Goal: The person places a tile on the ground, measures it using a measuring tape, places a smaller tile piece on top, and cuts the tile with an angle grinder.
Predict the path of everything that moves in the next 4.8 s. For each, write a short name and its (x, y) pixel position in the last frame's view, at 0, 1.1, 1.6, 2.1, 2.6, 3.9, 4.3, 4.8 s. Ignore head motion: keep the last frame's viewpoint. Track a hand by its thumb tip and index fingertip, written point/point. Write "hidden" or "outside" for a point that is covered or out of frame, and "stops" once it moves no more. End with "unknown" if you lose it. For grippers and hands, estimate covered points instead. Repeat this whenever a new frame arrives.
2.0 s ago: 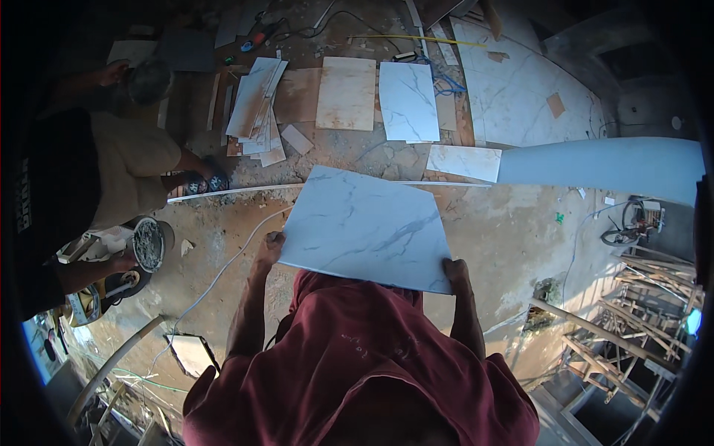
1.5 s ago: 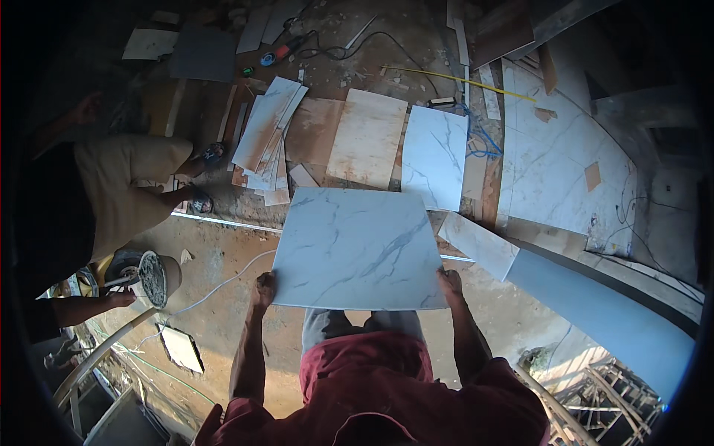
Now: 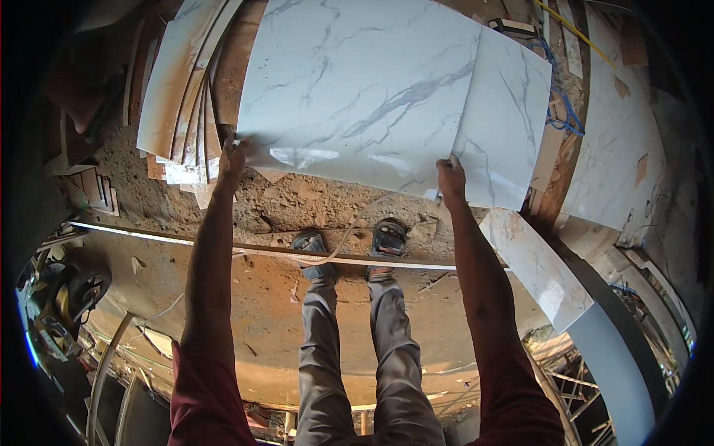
left hand: (246, 138)/(246, 135) (295, 411)/(299, 403) (253, 419)/(255, 410) (176, 392)/(174, 386) (110, 336)/(113, 333) unknown
right hand: (439, 159)/(446, 155) (435, 428)/(438, 405) (340, 442)/(351, 422) (312, 416)/(321, 404) (112, 270)/(127, 270) unknown

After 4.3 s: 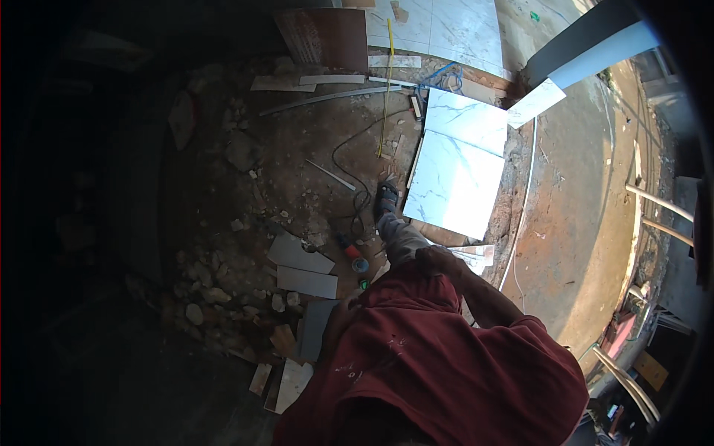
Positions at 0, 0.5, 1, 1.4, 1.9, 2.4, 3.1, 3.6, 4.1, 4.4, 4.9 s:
yellow measuring tape strip: (388, 85) (388, 85) (388, 85) (388, 85) (388, 85) (397, 77) (398, 83) (406, 89) (410, 78) (412, 79) (474, 70)
left hand: (358, 302)/(354, 299) (346, 143)/(344, 144) (319, 69)/(316, 74) (303, 65)/(297, 72) (344, 90)/(337, 93) (372, 99)/(366, 102) (413, 125)/(410, 126) (418, 128)/(418, 131) (417, 122)/(419, 126) (425, 116)/(429, 123) (489, 107)/(490, 112)
right hand: (418, 264)/(423, 262) (414, 189)/(416, 192) (344, 137)/(344, 145) (288, 135)/(280, 138) (374, 144)/(376, 145) (386, 140)/(388, 140) (462, 211)/(466, 218) (475, 235)/(471, 241) (477, 236)/(470, 239) (467, 242)/(461, 242) (427, 224)/(427, 224)

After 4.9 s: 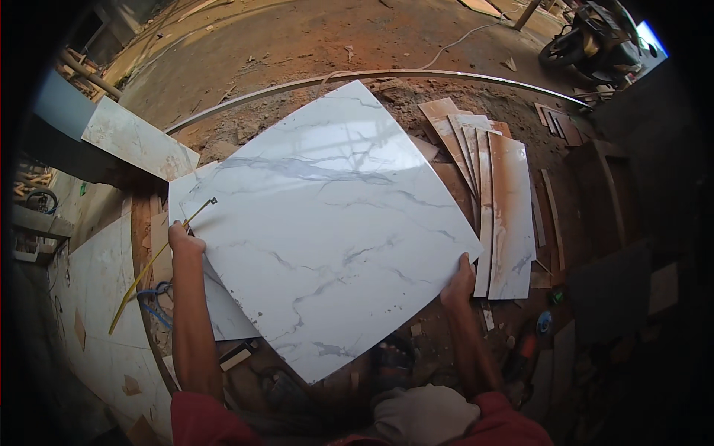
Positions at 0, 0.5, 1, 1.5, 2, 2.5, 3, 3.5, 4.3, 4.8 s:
large white marble-patterned tile: (329, 229) (328, 255) (334, 254) stops
yellow measuring tape strip: (151, 261) (186, 198) (185, 195) (186, 190) (202, 229) (226, 256) (235, 276) (247, 217) stops
left hand: (178, 220)/(187, 214) (209, 191)/(218, 190) (223, 187)/(234, 189) (222, 180)/(232, 187) (233, 231)/(244, 246) (294, 271)/(305, 291) (277, 273)/(276, 279) (235, 217)/(233, 217) stops
right hand: (465, 252)/(459, 248) (415, 346)/(418, 336) (415, 341)/(413, 340) (422, 334)/(417, 340) (423, 334)/(420, 346) (333, 299)/(333, 286) (372, 259)/(372, 250) (384, 193)/(383, 190) (397, 193)/(396, 189) (400, 198)/(399, 193)

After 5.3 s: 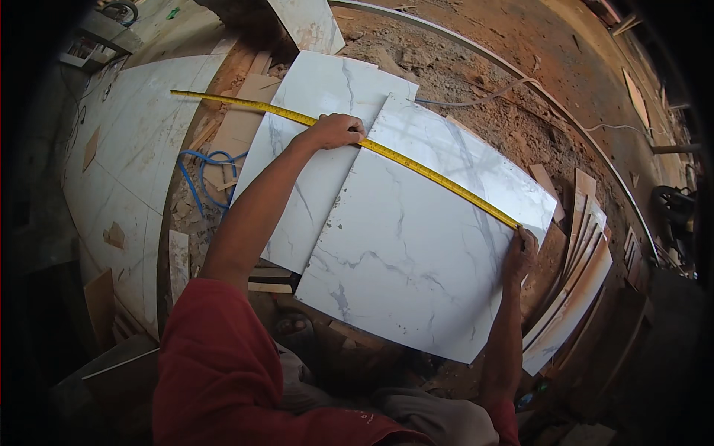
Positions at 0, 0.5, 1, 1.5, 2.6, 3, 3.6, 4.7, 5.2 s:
yellow measuring tape strip: (359, 140) (354, 141) (376, 147) (375, 147) (386, 151) (376, 149) (364, 173) (348, 167) (351, 166)
left hand: (361, 140)/(359, 136) (359, 139)/(354, 136) (353, 134)/(348, 134) (351, 133)/(346, 134) (350, 133)/(345, 135) (348, 132)/(342, 134) (347, 159)/(342, 157) stops
right hand: (519, 233)/(521, 228) (518, 231)/(519, 227) (514, 230)/(518, 226) (510, 233)/(512, 230) (509, 231)/(512, 230) (507, 231)/(510, 230) (509, 263)/(512, 259) (508, 259)/(510, 254) (506, 260)/(508, 255)

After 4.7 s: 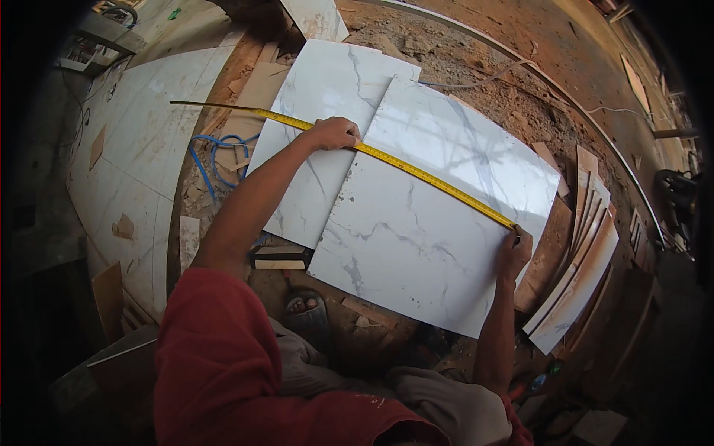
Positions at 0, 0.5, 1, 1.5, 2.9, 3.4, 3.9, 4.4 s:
yellow measuring tape strip: (357, 145) (359, 144) (370, 152) (357, 159) (353, 149) (370, 155) (381, 158) (378, 157)
left hand: (357, 143)/(353, 141) (354, 141)/(353, 140) (347, 140)/(342, 141) (344, 151)/(341, 150) (350, 146)/(348, 145) (344, 143)/(340, 143) (345, 139)/(340, 143) (341, 144)/(336, 147)

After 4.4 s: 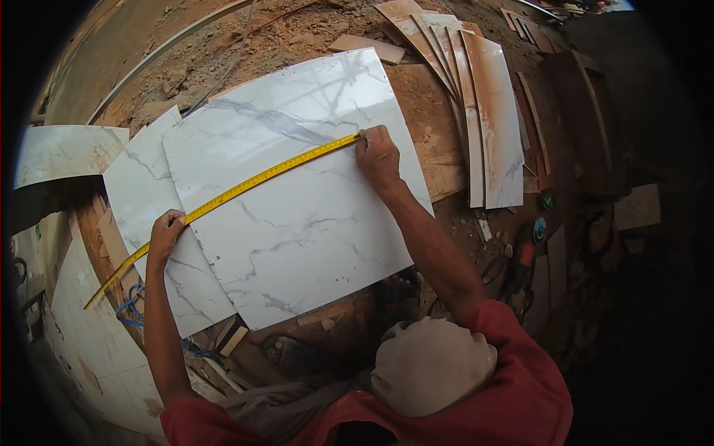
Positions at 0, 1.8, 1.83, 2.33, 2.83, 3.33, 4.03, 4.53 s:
yellow measuring tape strip: (205, 209) (264, 270) (267, 270) (251, 255) (255, 225) (304, 271) (303, 303) (304, 286)
left hand: (184, 222)/(185, 225) (257, 276)/(256, 277) (261, 278)/(260, 278) (248, 259)/(247, 264) (249, 242)/(251, 244) (298, 284)/(299, 284) (303, 316)/(305, 319) (290, 322)/(297, 329)
right hand: (362, 142)/(364, 139) (438, 179)/(435, 173) (439, 179)/(437, 172) (430, 194)/(435, 183) (417, 149)/(422, 133) (426, 146)/(429, 126) (355, 133)/(352, 122) (348, 142)/(349, 124)

